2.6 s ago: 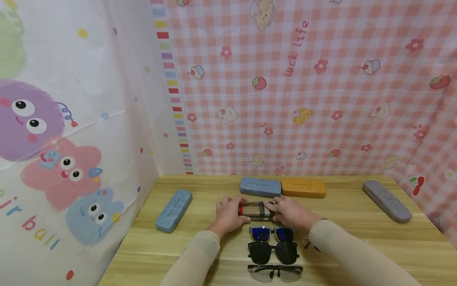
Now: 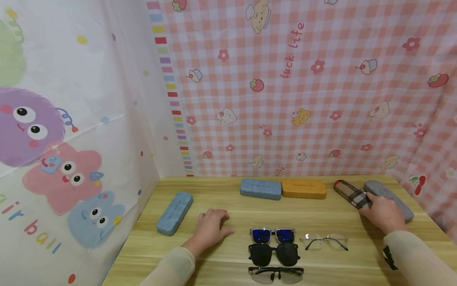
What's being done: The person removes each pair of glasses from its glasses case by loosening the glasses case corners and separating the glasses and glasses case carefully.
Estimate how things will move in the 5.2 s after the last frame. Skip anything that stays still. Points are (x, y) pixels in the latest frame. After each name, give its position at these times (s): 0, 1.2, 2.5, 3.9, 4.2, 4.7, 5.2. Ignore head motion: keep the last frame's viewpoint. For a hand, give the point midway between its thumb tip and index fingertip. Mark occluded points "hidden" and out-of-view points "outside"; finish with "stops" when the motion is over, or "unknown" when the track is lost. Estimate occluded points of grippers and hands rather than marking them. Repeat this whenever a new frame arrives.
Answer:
blue glasses case: (175, 213) (176, 211) (261, 211) stops
left hand: (231, 220) (175, 212) (249, 206) stops
right hand: (357, 199) (361, 197) (269, 208) (266, 209) (266, 207) (265, 202) (266, 198)

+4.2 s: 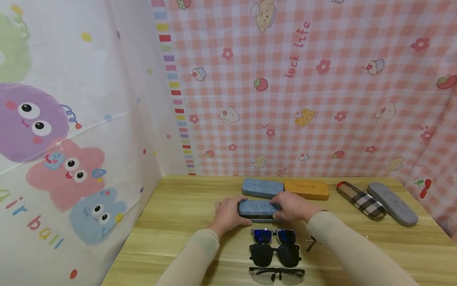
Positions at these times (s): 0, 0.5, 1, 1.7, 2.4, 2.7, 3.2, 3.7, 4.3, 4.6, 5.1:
amber-lens sunglasses: hidden (262, 212) (262, 212) (262, 212) (262, 212) (262, 212) (261, 212) (261, 212) (272, 207) (291, 209) (329, 261)
right hand: (268, 207) (267, 202) (268, 198) (268, 195) (266, 195) (264, 203) (259, 207) (259, 209) (271, 208) (290, 213) (325, 257)

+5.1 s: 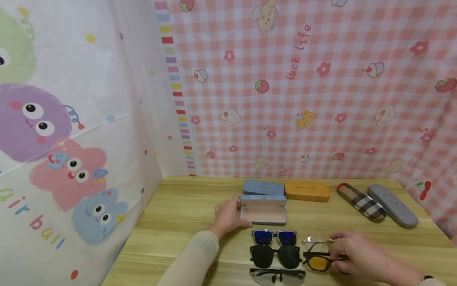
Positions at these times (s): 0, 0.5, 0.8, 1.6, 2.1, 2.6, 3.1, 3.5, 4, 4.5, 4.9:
amber-lens sunglasses: (329, 262) (335, 272) stops
right hand: (326, 258) (328, 264) (329, 263) (279, 194) (265, 197) (264, 202) (264, 206) (263, 210) (263, 212) stops

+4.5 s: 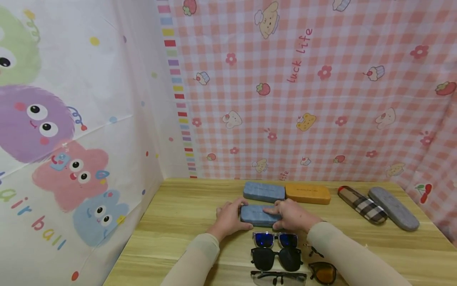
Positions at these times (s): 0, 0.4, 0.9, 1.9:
blue glasses case: (261, 215) (261, 215) (264, 213) (345, 221)
left hand: (249, 212) (249, 212) (246, 211) (235, 217)
right hand: (265, 215) (265, 216) (270, 210) (345, 220)

